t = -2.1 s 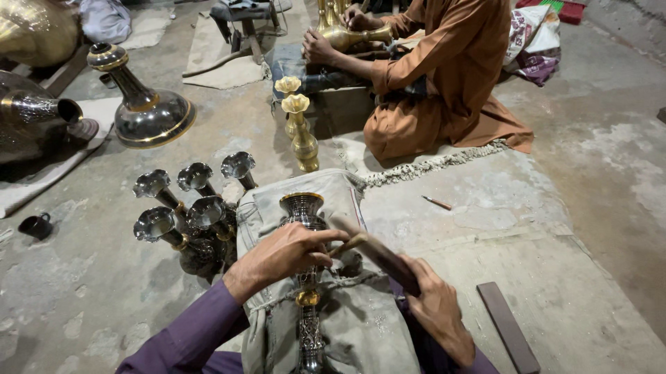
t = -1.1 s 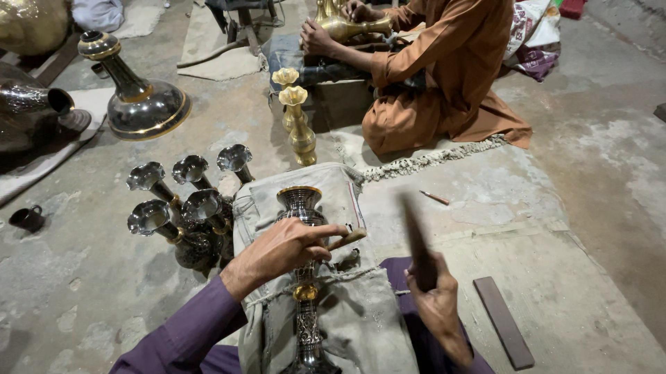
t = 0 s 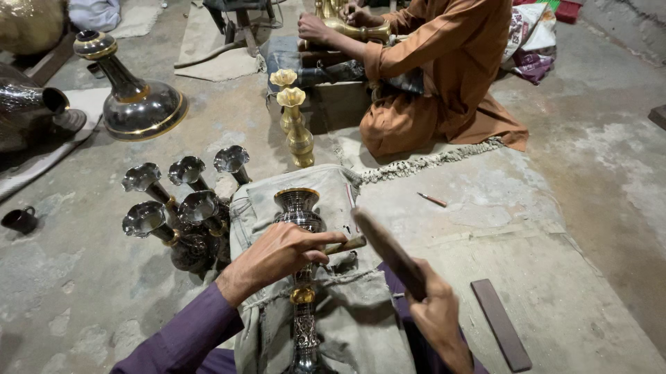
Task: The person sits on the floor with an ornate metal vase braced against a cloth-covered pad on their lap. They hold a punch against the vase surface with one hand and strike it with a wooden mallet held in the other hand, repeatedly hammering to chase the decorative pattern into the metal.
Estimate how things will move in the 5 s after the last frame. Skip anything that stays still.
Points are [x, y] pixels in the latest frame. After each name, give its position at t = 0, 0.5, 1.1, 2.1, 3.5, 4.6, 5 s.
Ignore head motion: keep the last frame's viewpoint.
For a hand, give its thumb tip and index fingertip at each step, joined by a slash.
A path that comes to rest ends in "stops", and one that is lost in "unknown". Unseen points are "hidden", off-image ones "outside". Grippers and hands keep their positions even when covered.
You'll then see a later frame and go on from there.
dark wooden mallet stick: [390, 252] [394, 251] [436, 254] [404, 234] [389, 240] [424, 241] [401, 248]
left hand: [328, 262]/[344, 236] [328, 263]/[344, 239] [327, 261]/[341, 242] [332, 255]/[349, 233] [329, 249]/[344, 224] [326, 244]/[348, 225] [324, 241]/[348, 225]
right hand: [407, 284]/[409, 261] [409, 284]/[411, 264] [408, 286]/[412, 263] [384, 280]/[395, 269] [403, 278]/[409, 254] [402, 288]/[407, 264] [408, 296]/[410, 266]

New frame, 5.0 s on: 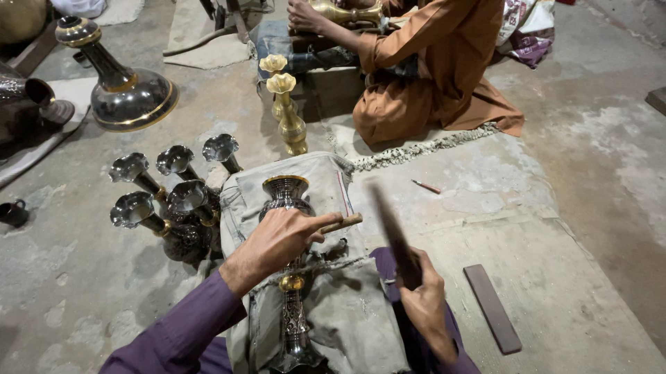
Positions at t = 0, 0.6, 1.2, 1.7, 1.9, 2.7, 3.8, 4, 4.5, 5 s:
dark wooden mallet stick: [394, 235] [413, 239] [402, 236] [431, 253] [410, 223] [376, 209] [388, 217] [417, 211] [413, 220] [409, 227]
thin brown-handled punch: [341, 223] [342, 225] [343, 227] [329, 212] [334, 215] stops
left hand: [316, 228]/[340, 213] [314, 230]/[340, 214] [317, 234]/[343, 216] [319, 229]/[332, 197] [322, 231]/[334, 203] stops
right hand: [402, 282]/[403, 253] [401, 280]/[403, 252] [402, 280]/[404, 254] [396, 282]/[403, 273] [396, 273]/[403, 265] [406, 255]/[401, 218] [410, 244]/[413, 221] [412, 246]/[413, 222] [416, 254]/[416, 229] [416, 255]/[414, 230]

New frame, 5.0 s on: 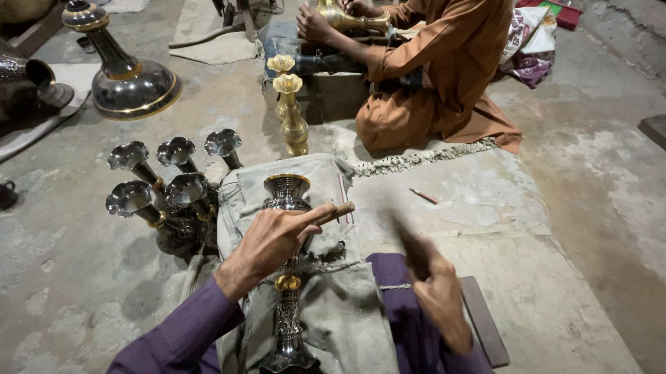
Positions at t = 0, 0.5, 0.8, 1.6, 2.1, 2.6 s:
dark wooden mallet stick: [405, 235] [405, 238] [391, 227] [387, 234] [356, 340] [340, 352]
thin brown-handled punch: [334, 214] [335, 214] [335, 214] [325, 215] [260, 275] [269, 268]
left hand: [318, 233]/[332, 206] [318, 232]/[332, 205] [318, 231]/[332, 205] [312, 226]/[326, 205] [277, 290]/[257, 265] [280, 280]/[264, 255]
right hand: [410, 263]/[410, 239] [412, 262]/[415, 239] [414, 266]/[416, 235] [409, 274]/[407, 247] [323, 351]/[318, 341] [329, 357]/[319, 341]

